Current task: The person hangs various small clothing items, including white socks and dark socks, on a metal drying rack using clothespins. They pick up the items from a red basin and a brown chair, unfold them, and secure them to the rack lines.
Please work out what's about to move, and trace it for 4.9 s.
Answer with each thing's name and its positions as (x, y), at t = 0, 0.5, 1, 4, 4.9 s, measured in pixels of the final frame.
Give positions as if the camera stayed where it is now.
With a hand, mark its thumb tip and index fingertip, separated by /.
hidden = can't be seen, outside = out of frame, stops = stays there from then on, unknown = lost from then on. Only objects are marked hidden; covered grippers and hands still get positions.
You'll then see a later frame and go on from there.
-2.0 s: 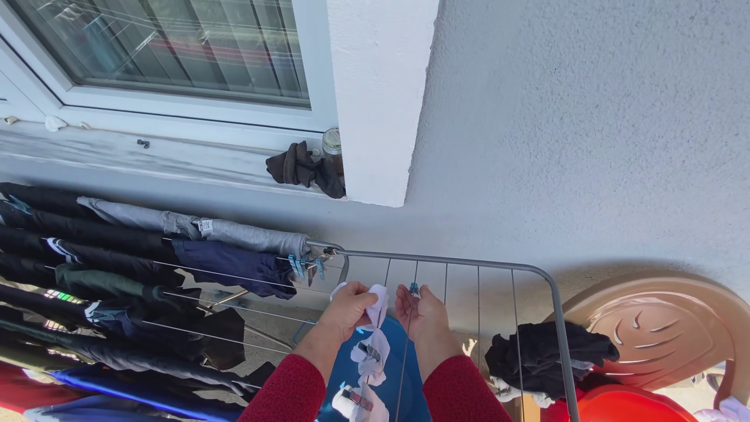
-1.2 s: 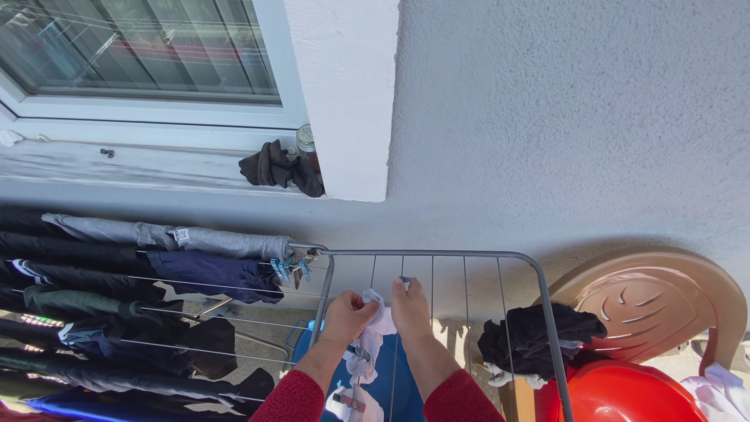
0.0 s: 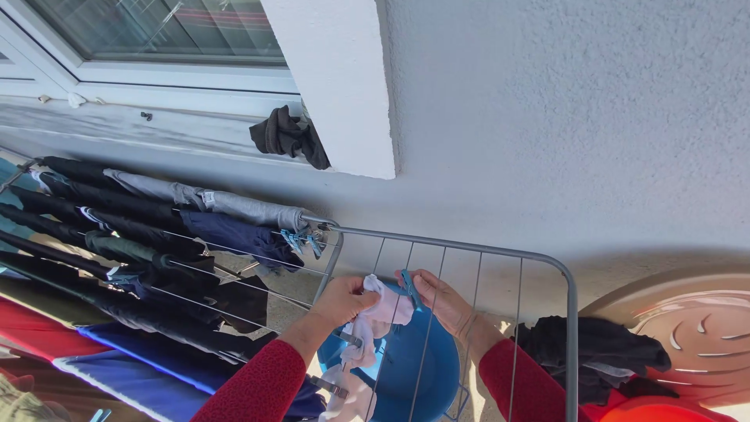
small white sock: (388, 304) (383, 298) (377, 301) (364, 292) (364, 292)
blue clothespin: (411, 290) (406, 297) (549, 307) (360, 283) (360, 283)
pile of dark socks: (592, 355) (592, 355) (592, 355) (609, 349) (563, 356)
left hand: (381, 295)/(377, 295) (380, 291)/(376, 292) (378, 291)/(365, 293) (565, 327)/(554, 320) (526, 343)/(521, 365)
right hand: (416, 272)/(401, 274) (418, 299)/(406, 293) (556, 316)/(554, 326) unknown

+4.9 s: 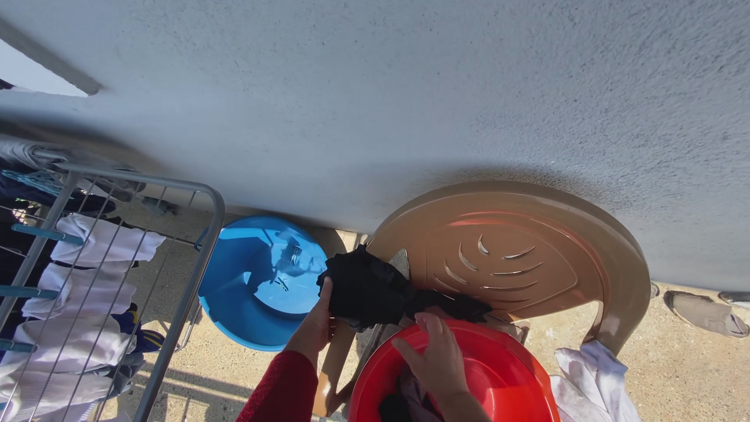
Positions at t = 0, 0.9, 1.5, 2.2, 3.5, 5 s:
pile of dark socks: (366, 290) (437, 412) outside outside outside outside
red plastic basin: (457, 381) (468, 408) outside (473, 421) outside outside
left hand: (326, 279)/(344, 298) (418, 415)/(405, 390) (422, 324)/(404, 300) (462, 328)/(462, 310) outside unknown

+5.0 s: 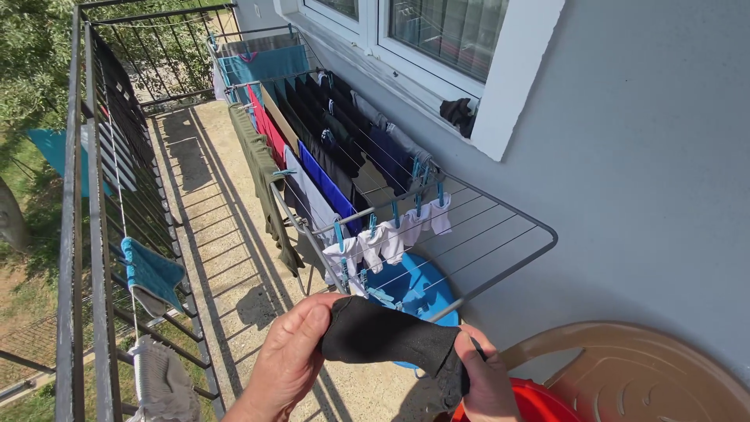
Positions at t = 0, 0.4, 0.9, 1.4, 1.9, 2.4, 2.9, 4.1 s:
charcoal ankle sock: (387, 335) (388, 337) (379, 349) (362, 370) (364, 366) (386, 309) (434, 304) (438, 303)
long black sock: (451, 381) (407, 373) (411, 390) outside (388, 407) (431, 394) (466, 382) (455, 371)
left hand: (325, 307)/(353, 301) (368, 338)/(359, 338) (349, 356)/(347, 339) (341, 359)/(341, 339) (338, 350)/(371, 346) (346, 282)/(350, 258) (418, 253)/(430, 256) (431, 345)/(428, 348)
right hand: (464, 335)/(458, 322) (404, 324)/(401, 319) (395, 355)/(400, 338) (370, 375)/(379, 358) (387, 344)/(377, 334) (455, 343)/(461, 343) (482, 345)/(486, 350) (469, 388)/(466, 386)

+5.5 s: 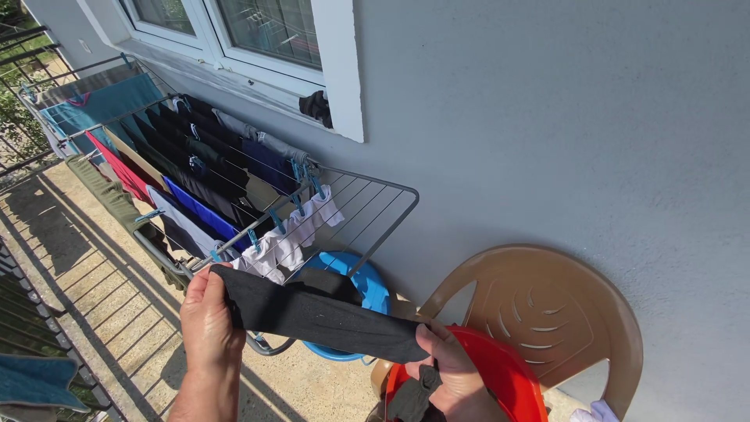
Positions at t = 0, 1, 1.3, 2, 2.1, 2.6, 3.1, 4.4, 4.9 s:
long black sock: (319, 316) (336, 250) (368, 235) stops
charcoal ankle sock: (412, 397) (398, 320) (419, 284) (372, 276) (367, 285) (350, 353) (349, 378) (323, 353) (401, 354)
left hand: (222, 267)/(224, 269) (272, 218)/(269, 218) (316, 229)/(321, 219) (309, 279)/(305, 275) (297, 280)/(294, 277) (269, 329)/(254, 324) (299, 382)/(307, 375) (243, 352)/(258, 363) (311, 337)/(317, 308)
right hand: (416, 330)/(412, 317) (404, 272)/(408, 264) (432, 253)/(434, 251) (441, 253)/(438, 248) (435, 256)/(424, 251) (380, 317)/(371, 307) (379, 351)/(369, 349) (396, 313)/(381, 312) (435, 318)/(425, 315)

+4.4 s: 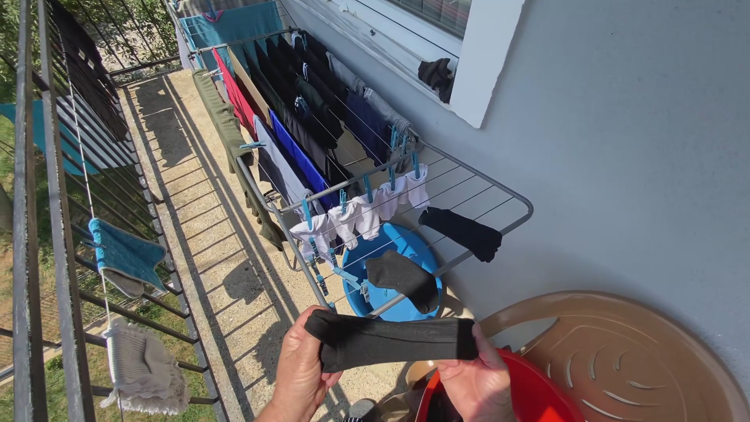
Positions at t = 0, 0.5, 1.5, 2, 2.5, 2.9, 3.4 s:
charcoal ankle sock: (402, 278) (402, 278) (426, 379) (434, 374) (373, 367) (318, 304) (248, 271)
charcoal ankle sock: (393, 340) (467, 368) (462, 361) (438, 381) (376, 371) (320, 306) (249, 272)
left hand: (321, 313)/(330, 327) (389, 323)/(401, 295) (435, 335)/(446, 316) (406, 295)/(399, 282) (336, 296)/(320, 283) (278, 250)/(265, 236) (238, 251)/(233, 249)
right hand: (478, 327)/(460, 318) (519, 347)/(504, 337) (451, 333)/(460, 335) (453, 387)/(431, 360) (417, 400)/(407, 370) (359, 363)/(350, 327) (383, 351)/(377, 360)

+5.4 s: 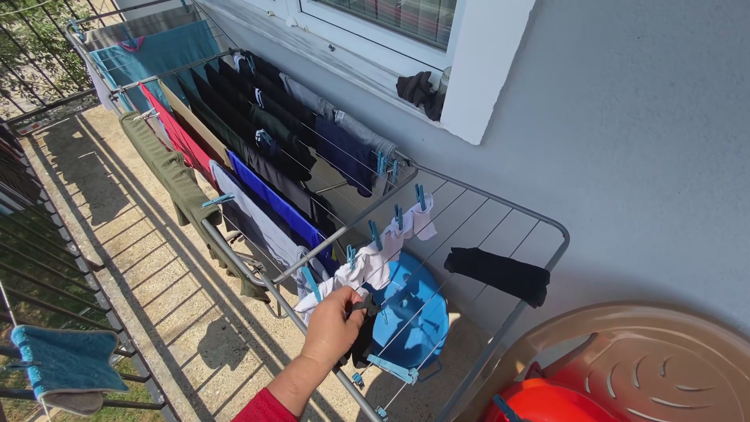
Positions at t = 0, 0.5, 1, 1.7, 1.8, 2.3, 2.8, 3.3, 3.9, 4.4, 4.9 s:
charcoal ankle sock: (363, 328) (372, 331) (365, 352) (369, 331) stops
charcoal ankle sock: (363, 328) (372, 331) (365, 352) (369, 331) stops
blue clothespin: hidden (407, 325) (364, 293) (361, 313) stops
left hand: (360, 312)/(357, 312) (371, 319)/(364, 335) (368, 332)/(357, 310) outside/(380, 414) outside outside outside (559, 413)/(577, 419) (563, 399)/outside (519, 377)/(507, 369) (503, 350)/(499, 350)

